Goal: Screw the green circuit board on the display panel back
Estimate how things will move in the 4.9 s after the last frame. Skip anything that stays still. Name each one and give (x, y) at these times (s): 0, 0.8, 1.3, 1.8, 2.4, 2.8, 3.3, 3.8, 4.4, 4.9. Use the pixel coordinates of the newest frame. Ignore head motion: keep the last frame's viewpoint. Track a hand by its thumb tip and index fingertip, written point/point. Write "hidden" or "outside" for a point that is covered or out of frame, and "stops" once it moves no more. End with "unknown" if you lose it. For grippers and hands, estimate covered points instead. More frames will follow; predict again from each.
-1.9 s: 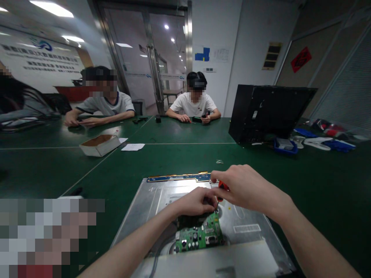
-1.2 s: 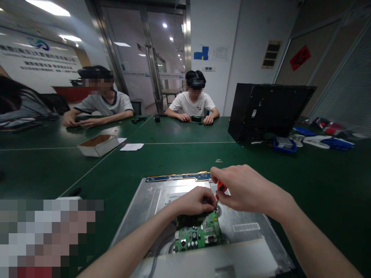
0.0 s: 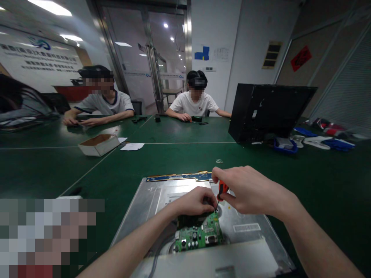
right hand: (222, 194)/(217, 186) (220, 188)/(220, 185) (221, 192)/(219, 186) (217, 193)/(218, 184) (219, 188)/(220, 184) (221, 189)/(220, 185) (220, 192)/(219, 185) (217, 192)/(219, 184) (217, 188)/(221, 184) (222, 188)/(221, 184)

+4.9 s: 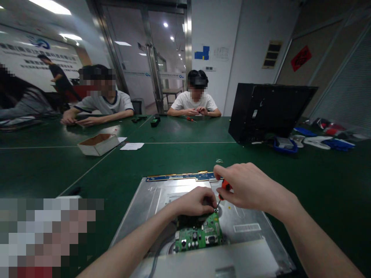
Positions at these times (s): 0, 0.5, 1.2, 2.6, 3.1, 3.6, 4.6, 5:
orange and black screwdriver: (224, 187) (223, 188) (223, 186) (222, 185) (223, 186) (223, 184) (235, 178) (238, 181)
left hand: (211, 212)/(216, 210) (212, 212)/(217, 209) (212, 212)/(217, 210) (213, 211)/(216, 210) (213, 212)/(216, 211) (212, 212)/(216, 210) (189, 196)/(188, 196) unknown
right hand: (222, 188)/(221, 184) (223, 189)/(218, 184) (219, 189)/(220, 185) (222, 187)/(220, 184) (221, 188)/(221, 185) (222, 188)/(222, 184) (233, 180)/(234, 177) (235, 183)/(236, 178)

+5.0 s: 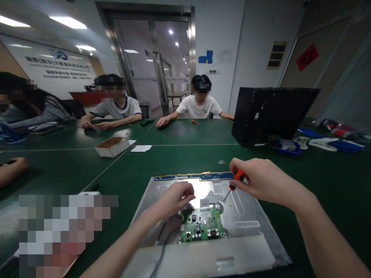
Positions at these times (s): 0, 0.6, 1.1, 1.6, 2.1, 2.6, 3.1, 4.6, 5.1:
orange and black screwdriver: (236, 179) (240, 184) (238, 190) (240, 190) (247, 195) (235, 219) (233, 221) (229, 219) (233, 220)
right hand: (234, 182)/(234, 177) (240, 179)/(245, 181) (238, 183)/(243, 185) (240, 185)/(246, 179) (253, 188)/(255, 173) (239, 222)/(238, 201) (235, 229)/(235, 208) (231, 227)/(227, 209) (229, 219)/(231, 207)

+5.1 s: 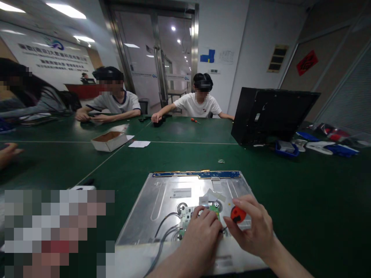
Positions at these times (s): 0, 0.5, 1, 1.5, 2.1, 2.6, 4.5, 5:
orange and black screwdriver: (235, 217) (233, 212) (231, 211) (231, 211) (231, 210) (231, 210) (234, 211) (234, 210)
left hand: (220, 233)/(223, 230) (220, 235)/(224, 230) (219, 236)/(223, 233) (220, 234)/(224, 232) (220, 235)/(223, 233) (219, 234)/(224, 231) (207, 220)/(214, 212) unknown
right hand: (231, 216)/(233, 204) (233, 214)/(233, 199) (237, 215)/(231, 194) (233, 217)/(230, 198) (234, 216)/(230, 195) (232, 215)/(230, 197) (235, 212)/(231, 197) (234, 213)/(234, 193)

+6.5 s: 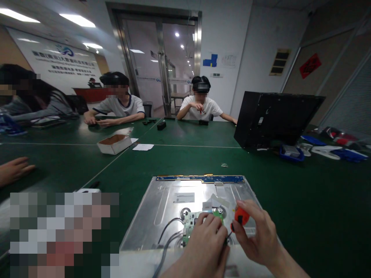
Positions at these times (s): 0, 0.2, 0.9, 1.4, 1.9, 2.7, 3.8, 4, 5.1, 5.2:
right hand: (240, 221)/(237, 205) (237, 221)/(236, 207) (236, 223)/(237, 208) (235, 224)/(237, 211) (240, 226)/(240, 210) (237, 222)/(244, 211) (241, 222)/(240, 203) (237, 222)/(241, 207) (238, 224)/(246, 210) (241, 223)/(242, 208)

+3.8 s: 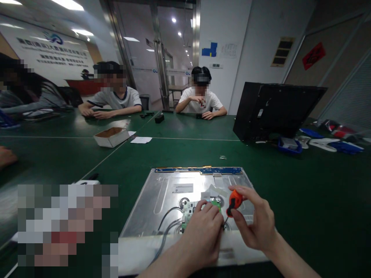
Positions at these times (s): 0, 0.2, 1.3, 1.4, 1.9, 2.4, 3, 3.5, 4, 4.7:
orange and black screwdriver: (233, 204) (234, 206) (238, 208) (235, 207) (239, 209) (239, 208) (237, 208) (232, 207) stops
right hand: (237, 210)/(237, 192) (233, 209)/(238, 195) (234, 211)/(242, 197) (237, 210)/(238, 196) (235, 212)/(241, 197) (233, 212)/(242, 197) (233, 213)/(242, 197) (237, 212)/(236, 196) stops

